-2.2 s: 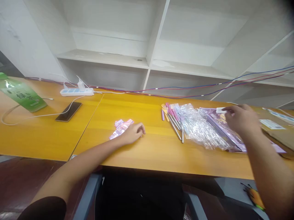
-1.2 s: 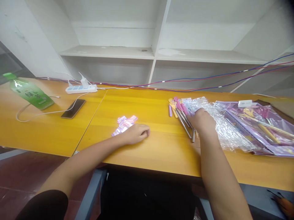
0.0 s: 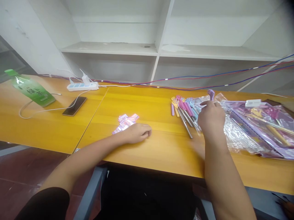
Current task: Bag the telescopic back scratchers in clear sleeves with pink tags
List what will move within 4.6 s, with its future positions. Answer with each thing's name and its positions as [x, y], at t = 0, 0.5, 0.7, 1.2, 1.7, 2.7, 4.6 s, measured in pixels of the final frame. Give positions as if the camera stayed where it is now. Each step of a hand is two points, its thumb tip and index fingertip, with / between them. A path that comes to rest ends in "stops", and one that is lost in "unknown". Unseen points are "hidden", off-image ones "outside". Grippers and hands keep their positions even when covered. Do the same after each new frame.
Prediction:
purple-claw telescopic back scratcher: [211, 101] [188, 107] [178, 109] [155, 114] [161, 112] [161, 113] [161, 117]
purple handle grip: [173, 109] [172, 109] [170, 109] [149, 121] [141, 114] [145, 121] [142, 120]
left hand: [145, 134]/[147, 137] [145, 134]/[148, 138] [146, 133]/[148, 137] [146, 115]/[144, 116] [144, 115]/[144, 107] [147, 122]/[151, 119] [145, 117]/[144, 119]
right hand: [205, 109]/[201, 105] [171, 112]/[173, 107] [171, 112]/[174, 111] [151, 124]/[153, 126] [159, 118]/[153, 119] [168, 108]/[169, 107] [181, 104]/[178, 112]

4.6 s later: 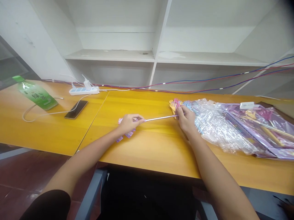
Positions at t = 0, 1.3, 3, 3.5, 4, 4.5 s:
purple-claw telescopic back scratcher: [158, 119] [152, 125] [173, 134] [157, 128] [153, 133] [168, 133]
purple handle grip: [142, 122] [141, 125] [111, 125] [104, 122] [97, 119] [90, 116]
left hand: [144, 119]/[144, 121] [139, 121]/[140, 124] [112, 125]/[108, 126] [144, 129]/[145, 128] [141, 131]/[141, 133] [106, 119]/[107, 121]
right hand: [178, 106]/[176, 114] [160, 116]/[163, 124] [234, 138]/[250, 149] [166, 127]/[164, 129] [161, 132]/[161, 136] [237, 146]/[239, 150]

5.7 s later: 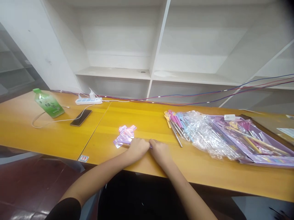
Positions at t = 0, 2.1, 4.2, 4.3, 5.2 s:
purple-claw telescopic back scratcher: [150, 147] [145, 128] [149, 120] [148, 122] [135, 118]
purple handle grip: hidden [122, 127] [143, 130] [143, 132] [143, 128]
clear plastic sleeve: hidden hidden [161, 117] [150, 120] [135, 119]
left hand: [144, 146]/[144, 149] [143, 132]/[142, 134] [151, 132]/[149, 132] [152, 134]/[148, 132] [140, 121]/[138, 121]
right hand: [152, 146]/[151, 148] [145, 131]/[146, 128] [158, 119]/[162, 118] [153, 123]/[152, 122] [144, 126]/[143, 128]

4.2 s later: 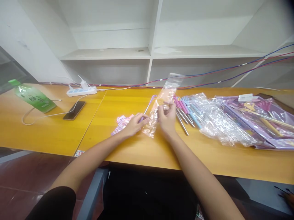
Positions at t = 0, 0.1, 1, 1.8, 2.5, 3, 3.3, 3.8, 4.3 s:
purple-claw telescopic back scratcher: [148, 108] [148, 109] [132, 106] [146, 110] [144, 110] [134, 113] [127, 108] [124, 108] [127, 109]
purple handle grip: [142, 119] [142, 121] [142, 117] [157, 113] [153, 115] [145, 119] [139, 115] [133, 116] [136, 116]
clear plastic sleeve: [163, 103] [150, 107] [132, 108] [115, 100] [123, 101] [118, 102] [116, 103] [119, 104] [121, 105]
left hand: [151, 121]/[149, 121] [152, 123]/[148, 122] [138, 109]/[136, 109] [118, 95]/[120, 99] [137, 108]/[136, 103] [144, 116]/[144, 115] [133, 105]/[133, 107] [128, 107]/[129, 104] [131, 110]/[132, 105]
right hand: [159, 105]/[164, 104] [153, 111]/[152, 109] [143, 115]/[142, 117] [154, 113]/[155, 117] [150, 114]/[151, 120] [142, 119]/[146, 111] [143, 120]/[145, 113] [142, 125]/[141, 123] [142, 125]/[141, 123]

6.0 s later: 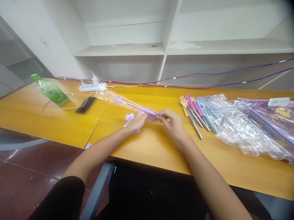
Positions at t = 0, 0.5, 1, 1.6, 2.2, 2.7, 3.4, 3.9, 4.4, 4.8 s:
purple-claw telescopic back scratcher: [137, 106] [138, 111] [138, 114] [138, 112] [138, 111] [137, 107] [136, 107] [138, 107] [145, 106] [146, 105]
clear plastic sleeve: [129, 104] [135, 110] [136, 113] [136, 112] [136, 111] [134, 107] [133, 107] [135, 106] [143, 105] [144, 103]
left hand: [153, 116]/[154, 113] [160, 124]/[161, 123] [162, 125]/[162, 128] [155, 125]/[159, 125] [150, 111]/[153, 117] [151, 110]/[153, 114] [151, 111]/[153, 112] [150, 115]/[150, 114] [156, 116]/[152, 112] [158, 120]/[155, 116]
right hand: [158, 116]/[155, 115] [154, 119]/[153, 118] [154, 120]/[151, 119] [155, 124]/[151, 120] [155, 123]/[155, 123] [154, 123]/[156, 119] [158, 116]/[161, 114] [159, 120]/[157, 120] [155, 121]/[156, 121] [155, 120]/[157, 121]

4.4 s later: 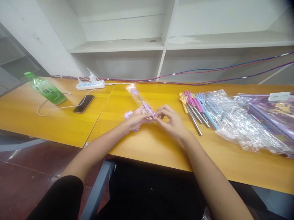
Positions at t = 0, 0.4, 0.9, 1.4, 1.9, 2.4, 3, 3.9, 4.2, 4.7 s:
purple-claw telescopic back scratcher: [144, 104] [145, 102] [146, 100] [146, 101] [151, 97] [147, 100] [153, 117] [148, 144] [147, 146] [146, 148]
purple handle grip: [148, 110] [150, 110] [150, 109] [151, 109] [155, 107] [153, 108] [152, 131] [144, 159] [144, 160] [144, 163]
clear plastic sleeve: [141, 102] [142, 101] [143, 98] [143, 99] [147, 94] [144, 99] [152, 112] [147, 141] [146, 143] [145, 145]
left hand: [155, 114]/[151, 109] [156, 118]/[154, 114] [159, 126]/[158, 111] [159, 124]/[158, 114] [158, 120]/[160, 115] [158, 118]/[157, 116] [160, 121]/[161, 120] [155, 115]/[153, 104] [153, 115]/[155, 112] [151, 118]/[154, 111]
right hand: [154, 118]/[155, 119] [154, 118]/[156, 119] [154, 117]/[156, 118] [156, 116]/[158, 116] [156, 116]/[156, 105] [157, 112]/[155, 101] [168, 105]/[167, 97] [155, 114]/[158, 113] [153, 116]/[156, 114] [154, 116]/[153, 118]

